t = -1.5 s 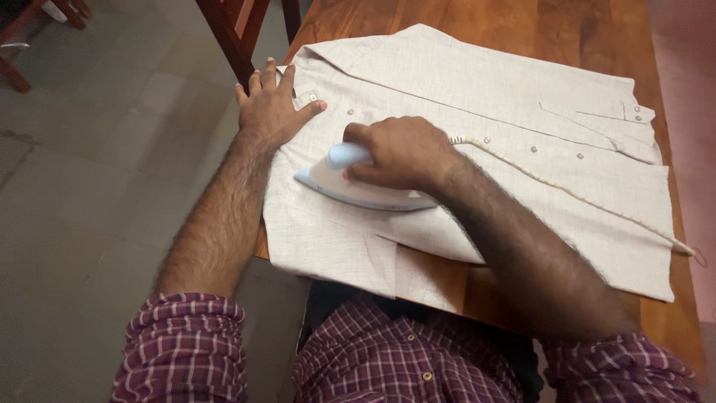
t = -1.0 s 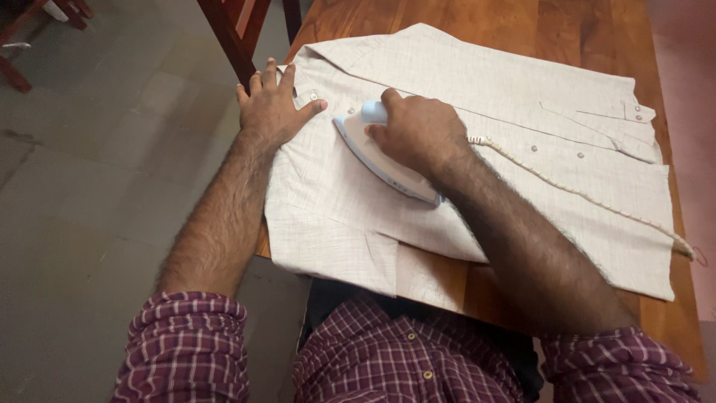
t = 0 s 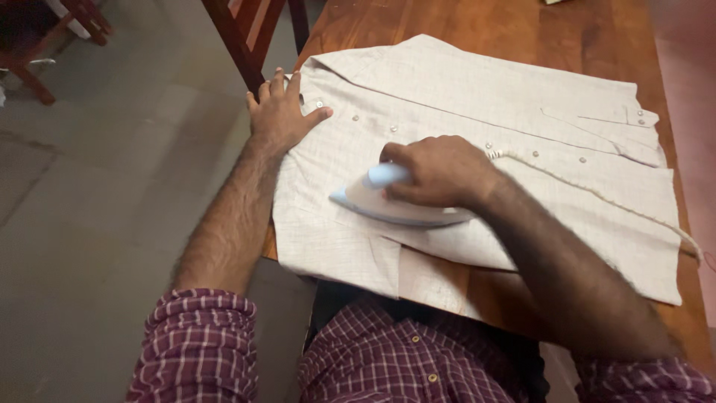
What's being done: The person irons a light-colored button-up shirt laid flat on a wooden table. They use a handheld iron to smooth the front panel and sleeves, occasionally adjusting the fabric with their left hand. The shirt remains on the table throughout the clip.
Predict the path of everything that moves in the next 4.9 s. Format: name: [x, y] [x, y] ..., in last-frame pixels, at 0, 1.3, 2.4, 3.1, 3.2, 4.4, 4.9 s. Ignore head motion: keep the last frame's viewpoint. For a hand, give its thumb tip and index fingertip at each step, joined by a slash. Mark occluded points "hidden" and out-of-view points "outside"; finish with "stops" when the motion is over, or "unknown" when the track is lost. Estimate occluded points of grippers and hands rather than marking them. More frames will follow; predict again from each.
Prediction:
white and light blue iron: [401, 198] [410, 178] [530, 203] [586, 221] [594, 224] [664, 244] [664, 244]
left hand: [330, 114]/[293, 73] [364, 73]/[362, 78] [401, 120]/[384, 101] [400, 126]/[377, 117] stops
right hand: [388, 194]/[392, 165] [393, 156]/[414, 136] [523, 171]/[529, 142] [584, 191]/[585, 154] [590, 193]/[592, 157] [675, 209]/[689, 188] [698, 224]/[713, 194]

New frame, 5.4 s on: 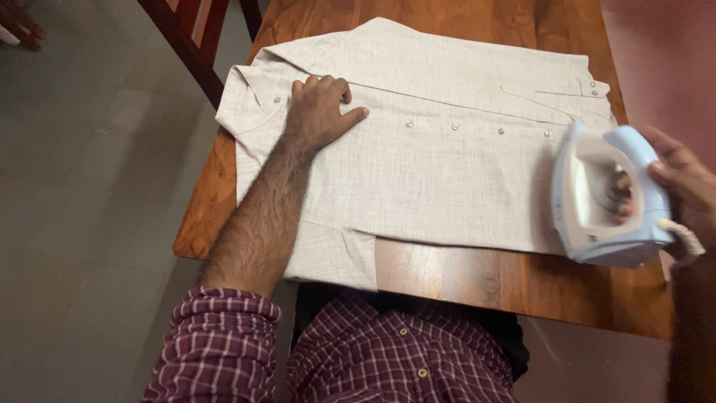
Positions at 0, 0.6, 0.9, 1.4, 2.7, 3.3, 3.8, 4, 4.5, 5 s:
white and light blue iron: [610, 196] [399, 188] [410, 190] [471, 198] [635, 212] [473, 166] [399, 183] [416, 187] [494, 196] [555, 202]
left hand: [364, 113]/[343, 104] [354, 98]/[343, 100] [363, 112]/[347, 103] [367, 127]/[346, 86] [374, 122]/[344, 76] [370, 118]/[342, 78] [359, 108]/[334, 74] [362, 111]/[332, 74] [366, 120]/[331, 76] [362, 115]/[331, 77]
right hand: [650, 164]/[644, 140] [402, 152]/[391, 120] [412, 155]/[393, 130] [482, 166]/[464, 139] [678, 182]/[662, 157] [496, 136]/[482, 102] [394, 148]/[377, 121] [415, 151]/[399, 126] [508, 163]/[489, 136] [579, 170]/[562, 143]

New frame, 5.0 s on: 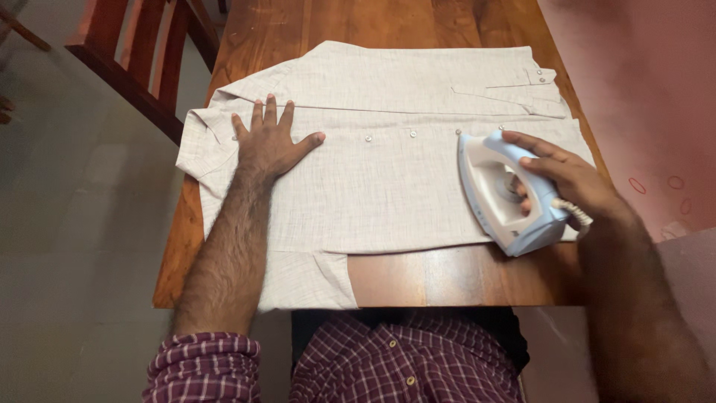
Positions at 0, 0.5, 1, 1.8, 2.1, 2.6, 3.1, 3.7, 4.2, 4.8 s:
white and light blue iron: [511, 193] [575, 188] [587, 183] [446, 180] [361, 205] [406, 200] [474, 198] [566, 194] [593, 189] [451, 191]
right hand: [526, 160]/[508, 136] [602, 156]/[582, 131] [617, 149]/[597, 130] [460, 148]/[445, 120] [355, 171]/[337, 147] [404, 167]/[387, 145] [485, 165]/[467, 144] [589, 160]/[571, 139] [619, 153]/[600, 133] [466, 163]/[457, 128]

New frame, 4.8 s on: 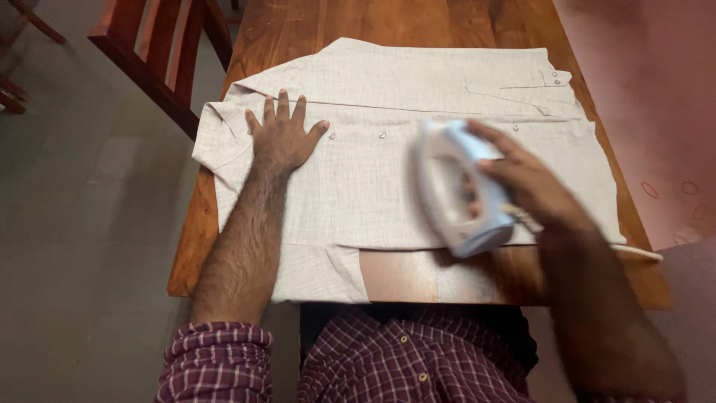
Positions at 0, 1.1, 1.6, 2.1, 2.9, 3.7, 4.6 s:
white and light blue iron: [464, 188] [447, 199] [514, 195] [582, 193] [593, 194] [367, 205] [485, 195]
left hand: [325, 123]/[298, 99] [336, 134]/[296, 97] [334, 133]/[295, 97] [334, 132]/[296, 98] [327, 126]/[295, 98] [322, 123]/[298, 98] [328, 132]/[290, 98]
right hand: [482, 160]/[472, 125] [459, 168]/[448, 141] [532, 164]/[519, 137] [609, 162]/[598, 142] [625, 162]/[618, 142] [365, 176]/[353, 147] [497, 167]/[483, 137]

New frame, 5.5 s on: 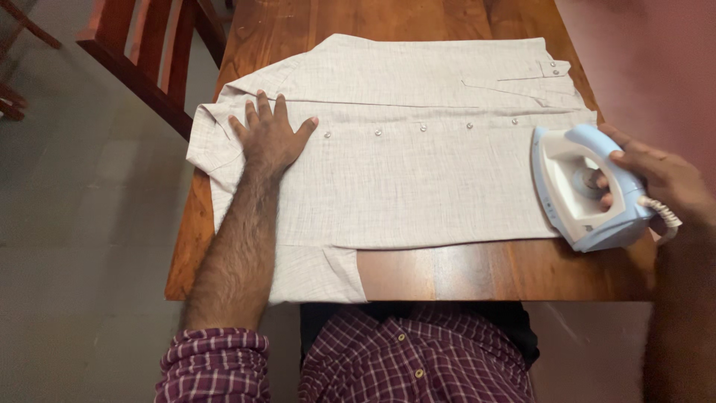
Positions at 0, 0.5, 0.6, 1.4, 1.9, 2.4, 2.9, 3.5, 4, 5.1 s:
white and light blue iron: [588, 187] [611, 182] [611, 183] [529, 184] [362, 204] [427, 197] [505, 191] [591, 182] [601, 181] [370, 185]
left hand: [312, 122]/[275, 99] [310, 119]/[276, 97] [311, 123]/[279, 96] [303, 127]/[270, 98] [301, 125]/[269, 98] [301, 126]/[272, 100] [301, 124]/[273, 100] [301, 125]/[272, 101] [297, 120]/[273, 102] [294, 119]/[272, 99]
right hand: [620, 160]/[615, 137] [644, 147]/[639, 125] [647, 151]/[639, 130] [553, 163]/[548, 121] [361, 180]/[355, 147] [435, 173]/[426, 140] [525, 167]/[517, 139] [624, 156]/[613, 138] [638, 153]/[630, 129] [379, 159]/[374, 128]

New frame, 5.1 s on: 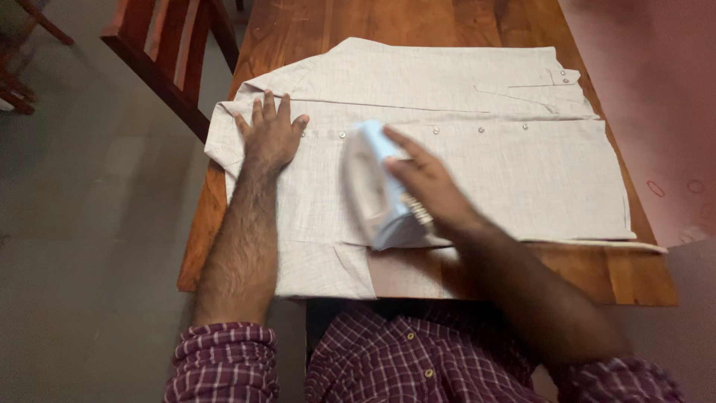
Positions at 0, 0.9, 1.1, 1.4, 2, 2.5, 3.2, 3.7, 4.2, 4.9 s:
white and light blue iron: [381, 186] [423, 194] [463, 195] [516, 193] [596, 189] [600, 191] [383, 200] [385, 201] [481, 197] [587, 195]
right hand: [392, 160]/[387, 130] [434, 168]/[424, 146] [477, 169]/[469, 147] [540, 169]/[529, 147] [634, 163]/[621, 150] [638, 162]/[629, 145] [395, 178]/[388, 150] [393, 182]/[386, 155] [501, 181]/[492, 161] [625, 180]/[619, 163]

